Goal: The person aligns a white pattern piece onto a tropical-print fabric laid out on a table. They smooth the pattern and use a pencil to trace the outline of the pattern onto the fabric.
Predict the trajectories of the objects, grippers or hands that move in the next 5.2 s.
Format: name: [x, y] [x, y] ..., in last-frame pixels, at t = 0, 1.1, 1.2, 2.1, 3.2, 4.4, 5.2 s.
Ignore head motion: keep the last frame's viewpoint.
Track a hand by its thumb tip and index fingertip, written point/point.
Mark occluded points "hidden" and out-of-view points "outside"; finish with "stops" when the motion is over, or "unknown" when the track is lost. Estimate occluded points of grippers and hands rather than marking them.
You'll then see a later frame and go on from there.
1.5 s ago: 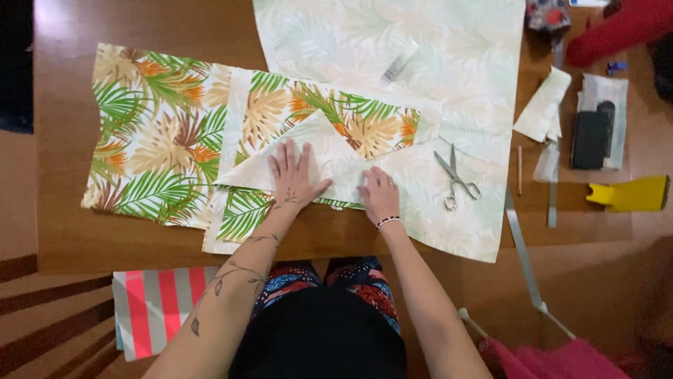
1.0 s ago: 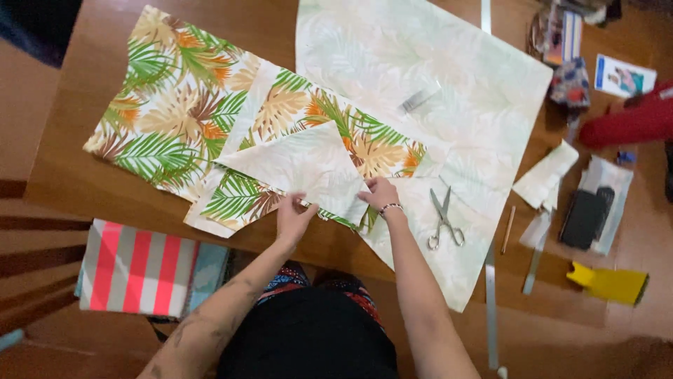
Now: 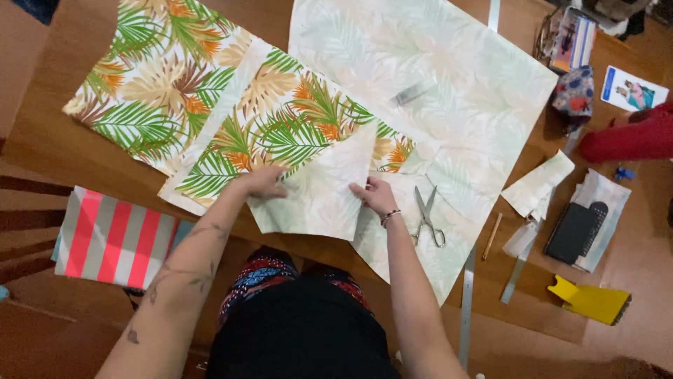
small cut fabric pattern piece, white on one side and leaf-printed on the other: [324, 193] [354, 181] stops
left hand: [290, 197]/[294, 178] [286, 194]/[284, 189] stops
right hand: [349, 188]/[357, 183] [297, 219]/[290, 205] [295, 219]/[289, 205] [292, 224]/[285, 208] [290, 223]/[284, 208] [306, 224]/[299, 213] [306, 225]/[298, 212]

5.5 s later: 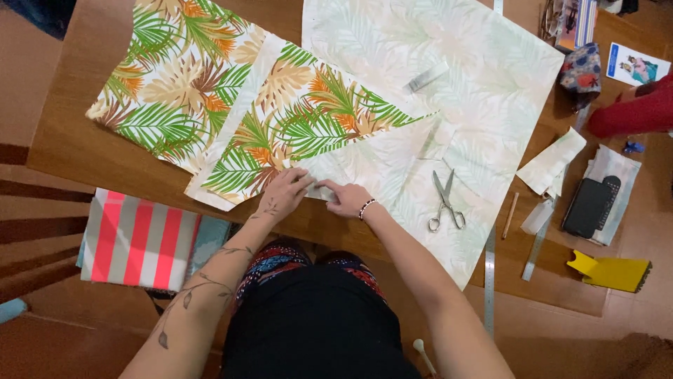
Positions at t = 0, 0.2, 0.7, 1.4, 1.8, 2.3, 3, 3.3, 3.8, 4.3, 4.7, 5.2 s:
small cut fabric pattern piece, white on one side and leaf-printed on the other: [374, 166] [374, 166] [374, 166] [374, 166] [374, 166] [373, 164] [380, 166] [419, 177] [416, 192] [419, 192] [423, 192] [429, 191]
left hand: [306, 190]/[313, 180] [305, 192]/[313, 177] [304, 190]/[312, 166] [303, 191]/[310, 165] [305, 190]/[312, 165] [308, 185]/[307, 156] [321, 181]/[314, 177] [423, 239]/[424, 215] [363, 215]/[373, 199] [391, 229]/[400, 210] [393, 219]/[433, 175] [387, 221]/[430, 176]
right hand: [327, 205]/[319, 186] [326, 201]/[317, 175] [320, 195]/[315, 162] [375, 169]/[400, 142] [389, 169]/[418, 151] [375, 191]/[372, 183] [333, 210]/[351, 180] [406, 214]/[421, 209] [455, 255]/[458, 257] [457, 253]/[460, 256] [459, 252]/[461, 255] [428, 229]/[455, 212]

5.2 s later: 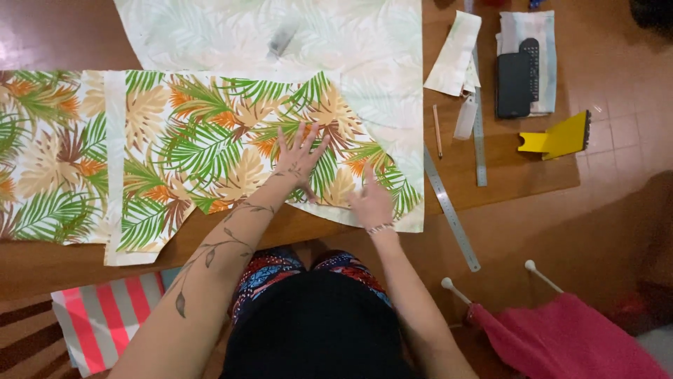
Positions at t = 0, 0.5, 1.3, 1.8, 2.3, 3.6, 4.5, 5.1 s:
small cut fabric pattern piece, white on one side and leaf-printed on the other: [339, 154] [339, 154] [339, 154] [339, 154] [339, 154] [281, 163] [276, 160] [278, 157]
left hand: [312, 201]/[330, 138] [312, 203]/[329, 138] [312, 203]/[329, 138] [312, 202]/[329, 138] [312, 203]/[329, 138] [253, 174]/[243, 165] [231, 167]/[226, 166] [235, 166]/[226, 162]
right hand: [343, 193]/[365, 163] [344, 202]/[382, 178] [345, 226]/[377, 212] [349, 222]/[381, 207] [350, 191]/[381, 170] [317, 172]/[315, 168] [306, 189]/[307, 163] [304, 200]/[306, 153]

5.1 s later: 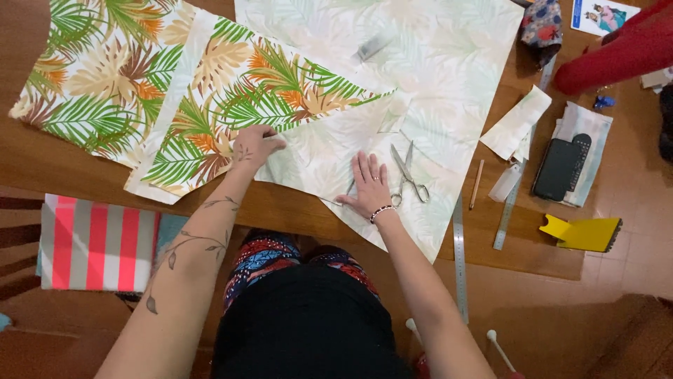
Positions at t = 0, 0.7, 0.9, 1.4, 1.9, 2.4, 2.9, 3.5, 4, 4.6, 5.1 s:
wooden pencil: [476, 184] [476, 184] [476, 184] [476, 184] [475, 185] [415, 149] [377, 146] [375, 144] [376, 145] [372, 145] [346, 143]
left hand: [286, 145]/[279, 137] [338, 175]/[336, 163] [346, 187]/[359, 169] [352, 171]/[368, 147] [340, 189]/[375, 136] [360, 160]/[375, 132] [341, 148]/[376, 113] [312, 128]/[376, 111] [311, 127]/[377, 111] [350, 110]/[376, 111] [350, 110]/[375, 110]
right hand: [335, 200]/[353, 158] [335, 202]/[356, 156] [338, 204]/[359, 155] [351, 178]/[370, 130] [470, 193]/[491, 188] [416, 147]/[414, 151] [378, 130]/[379, 133] [376, 130]/[377, 130] [375, 131]/[376, 130] [372, 130]/[373, 130] [337, 126]/[339, 127]

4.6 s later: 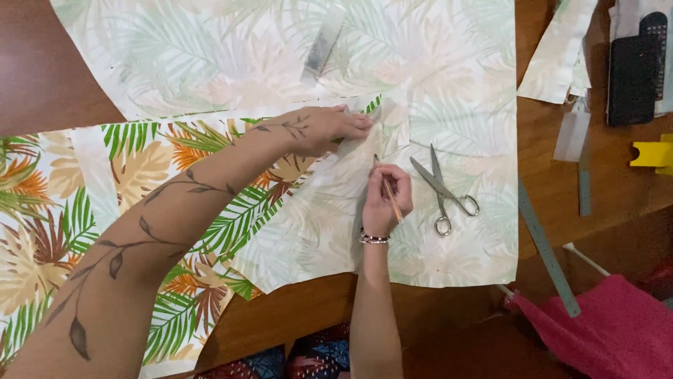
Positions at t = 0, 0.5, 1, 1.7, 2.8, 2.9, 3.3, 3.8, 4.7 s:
wooden pencil: [389, 191] [355, 211] [387, 210] [388, 205] [367, 208] [368, 207] [357, 212] [341, 218] [317, 232]
left hand: [335, 149]/[369, 133] [335, 149]/[368, 134] [335, 149]/[364, 141] [310, 194]/[374, 157] [309, 192]/[370, 150] [318, 183]/[371, 149] [329, 162]/[370, 145] [330, 163]/[360, 148] [269, 243]/[324, 178]
right hand: [379, 169]/[380, 171] [332, 193]/[336, 194] [376, 187]/[378, 190] [380, 186]/[382, 187] [357, 188]/[357, 191] [358, 186]/[358, 190] [346, 190]/[346, 194] [326, 197]/[327, 199] [303, 212]/[306, 215]

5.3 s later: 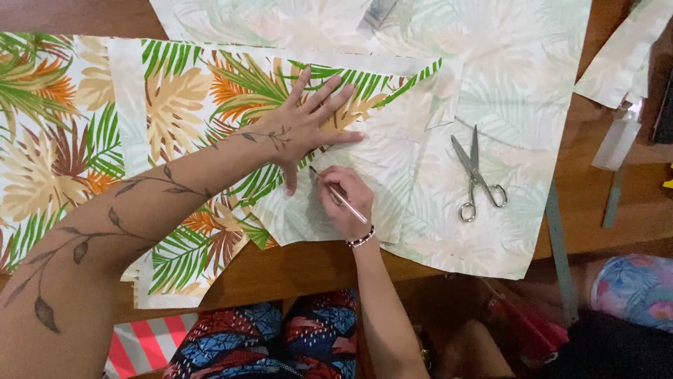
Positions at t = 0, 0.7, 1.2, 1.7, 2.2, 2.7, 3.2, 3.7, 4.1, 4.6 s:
wooden pencil: [339, 196] [331, 212] [330, 225] [331, 237] [330, 237] [329, 218] [337, 197] [370, 178] [412, 178] [455, 237]
left hand: [287, 197]/[366, 133] [285, 198]/[366, 134] [292, 172]/[319, 151] [284, 229]/[284, 209] [281, 234]/[279, 211] [282, 234]/[282, 210] [281, 234]/[285, 209] [282, 234]/[286, 209] [282, 235]/[285, 208] [269, 233]/[253, 206]
right hand: [323, 183]/[323, 181] [310, 211]/[311, 209] [313, 228]/[311, 227] [313, 243]/[311, 243] [312, 244]/[308, 243] [309, 218]/[307, 217] [314, 191]/[317, 189] [351, 161]/[356, 163] [400, 154]/[403, 158] [448, 226]/[434, 221]

